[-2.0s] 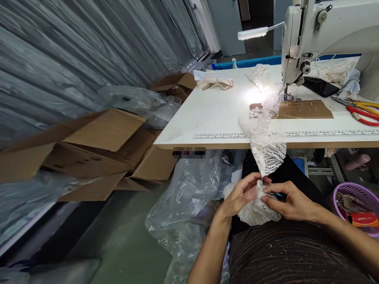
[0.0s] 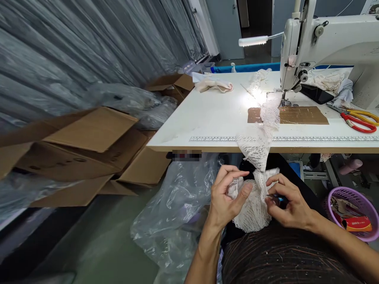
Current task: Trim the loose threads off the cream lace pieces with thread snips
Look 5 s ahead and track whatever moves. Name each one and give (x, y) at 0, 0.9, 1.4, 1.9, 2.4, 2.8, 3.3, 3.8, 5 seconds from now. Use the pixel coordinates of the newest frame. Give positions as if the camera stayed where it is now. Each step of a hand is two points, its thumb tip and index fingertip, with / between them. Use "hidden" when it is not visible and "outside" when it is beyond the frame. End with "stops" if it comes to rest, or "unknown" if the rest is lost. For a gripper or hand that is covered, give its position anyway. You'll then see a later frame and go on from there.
blue-handled thread snips: (277, 200) (261, 184) (260, 184) (285, 175) (271, 177) (271, 190) (274, 192) (272, 181) (274, 178)
chain of stitched cream lace pieces: (262, 132) (261, 138) (268, 125) stops
left hand: (251, 183)/(249, 174) (262, 189)/(264, 189) (263, 187)/(263, 189) (255, 197)/(249, 177) (262, 205)/(262, 203) (257, 199)/(254, 202) (258, 194)/(251, 196) (253, 187)/(251, 186) (257, 185)/(253, 183)
right hand: (269, 199)/(269, 203) (259, 181)/(266, 193) (259, 181)/(267, 192) (270, 179)/(276, 185) (257, 180)/(260, 183) (257, 196)/(255, 199) (261, 195)/(263, 197) (257, 186)/(265, 192) (258, 183)/(263, 188)

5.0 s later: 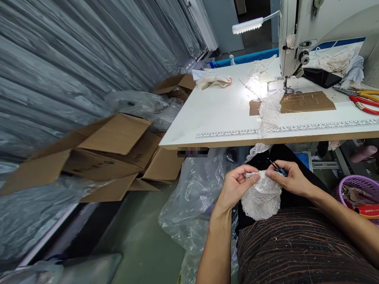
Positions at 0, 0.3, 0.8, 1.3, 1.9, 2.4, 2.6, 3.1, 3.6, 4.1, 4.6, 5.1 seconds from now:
blue-handled thread snips: (278, 168) (279, 170) (278, 174) (280, 178) (284, 174) (279, 180) (284, 175) (287, 159) (278, 182) (262, 173) (258, 172) (258, 173)
chain of stitched cream lace pieces: (271, 114) (271, 114) (271, 114) (271, 114) (271, 114) (271, 114) (271, 114) (268, 116) (266, 128) (266, 131) (264, 120) (264, 120)
left hand: (262, 175)/(259, 174) (263, 176)/(260, 175) (261, 176)/(259, 175) (260, 178)/(252, 181) (258, 175)/(250, 161) (256, 178)/(251, 167) (249, 170)/(241, 164) (263, 161)/(261, 167) (255, 182)/(259, 173) (258, 177)/(261, 180) (257, 176)/(258, 182) (258, 175)/(258, 182)
right hand: (263, 173)/(269, 178) (264, 173)/(267, 177) (266, 175)/(266, 177) (267, 179)/(268, 182) (270, 175)/(268, 177) (268, 181)/(270, 184) (276, 174)/(275, 174) (277, 159)/(274, 150) (264, 187)/(267, 190) (260, 169)/(272, 181) (257, 172)/(264, 183) (257, 172)/(263, 181)

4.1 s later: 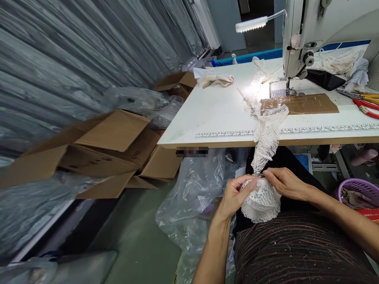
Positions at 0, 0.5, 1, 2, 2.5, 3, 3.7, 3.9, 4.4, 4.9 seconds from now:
blue-handled thread snips: (262, 176) (258, 175) (258, 175) (272, 156) (288, 176) (267, 165) (266, 168) (278, 171) (292, 157) (280, 175)
chain of stitched cream lace pieces: (267, 133) (266, 121) (266, 121) (266, 120) (271, 125) stops
left hand: (258, 180)/(260, 183) (257, 179)/(257, 185) (258, 178)/(257, 184) (261, 171)/(261, 169) (274, 171)/(272, 176) (265, 170)/(266, 171) (264, 171)/(264, 176) (256, 165)/(261, 166) (259, 185)/(258, 177) (265, 185)/(266, 181)
right hand: (260, 172)/(272, 185) (257, 174)/(264, 186) (257, 174)/(263, 184) (262, 158)/(263, 164) (277, 176)/(274, 182) (266, 161)/(270, 174) (262, 167)/(269, 175) (265, 175)/(271, 179) (277, 160)/(279, 160) (275, 178)/(270, 178)

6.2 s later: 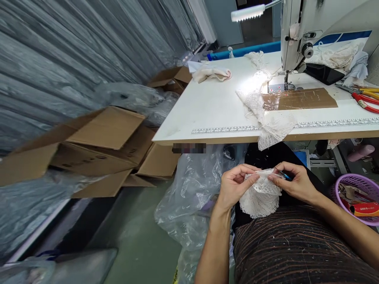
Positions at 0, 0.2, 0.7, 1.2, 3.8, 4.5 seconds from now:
blue-handled thread snips: (283, 174) (283, 171) (287, 172) (284, 178) (260, 141) (188, 131)
stack of cream lace pieces: (259, 195) (260, 195) (261, 195) (260, 194) (191, 114) (193, 110)
left hand: (260, 176)/(256, 176) (261, 175)/(255, 177) (262, 174)/(253, 164) (251, 178)/(244, 166) (172, 93)/(181, 87) (171, 102)/(185, 99)
right hand: (268, 176)/(272, 180) (266, 175)/(274, 179) (271, 173)/(272, 175) (272, 179)/(276, 177) (232, 147)/(240, 159) (174, 134)/(183, 142)

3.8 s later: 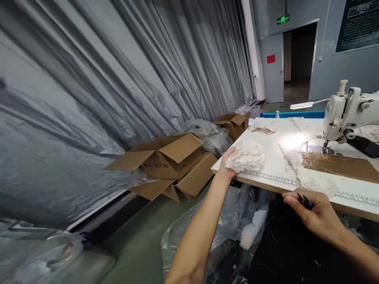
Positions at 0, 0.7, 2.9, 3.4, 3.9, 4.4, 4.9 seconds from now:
blue-handled thread snips: (306, 202) (243, 171) hidden hidden (312, 247) (301, 230) (292, 224)
chain of stitched cream lace pieces: (302, 172) (302, 172) (304, 176) (290, 179) (290, 177) stops
cream lace piece: (317, 187) (317, 187) (314, 190) (274, 247) (299, 256) (294, 252) (287, 243)
left hand: (243, 144)/(247, 140) (238, 148)/(246, 147) (305, 198)/(309, 207) (279, 263)/(274, 280) (291, 243)/(290, 225) (295, 236)/(292, 229) (290, 230)/(290, 234)
right hand: (282, 200)/(282, 212) (234, 172)/(236, 179) unknown

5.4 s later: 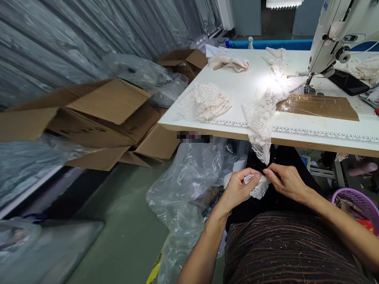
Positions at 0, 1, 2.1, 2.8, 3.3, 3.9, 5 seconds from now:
blue-handled thread snips: (265, 171) (286, 211) (268, 179) (266, 178) (280, 182) (283, 170) (278, 189)
chain of stitched cream lace pieces: (262, 120) (277, 119) (276, 117) stops
cream lace piece: (257, 185) (264, 213) (260, 195) (260, 195) (261, 193) (267, 204) (267, 202)
left hand: (264, 176)/(263, 179) (271, 196)/(268, 197) (264, 181)/(263, 184) (264, 181)/(263, 185) (253, 168)/(262, 172) (271, 192)/(266, 191) (270, 193)/(260, 190)
right hand: (263, 171)/(267, 180) (269, 213)/(272, 219) (266, 176)/(269, 189) (262, 175)/(269, 188) (266, 183)/(269, 186) (271, 173)/(272, 175) (267, 198)/(268, 192)

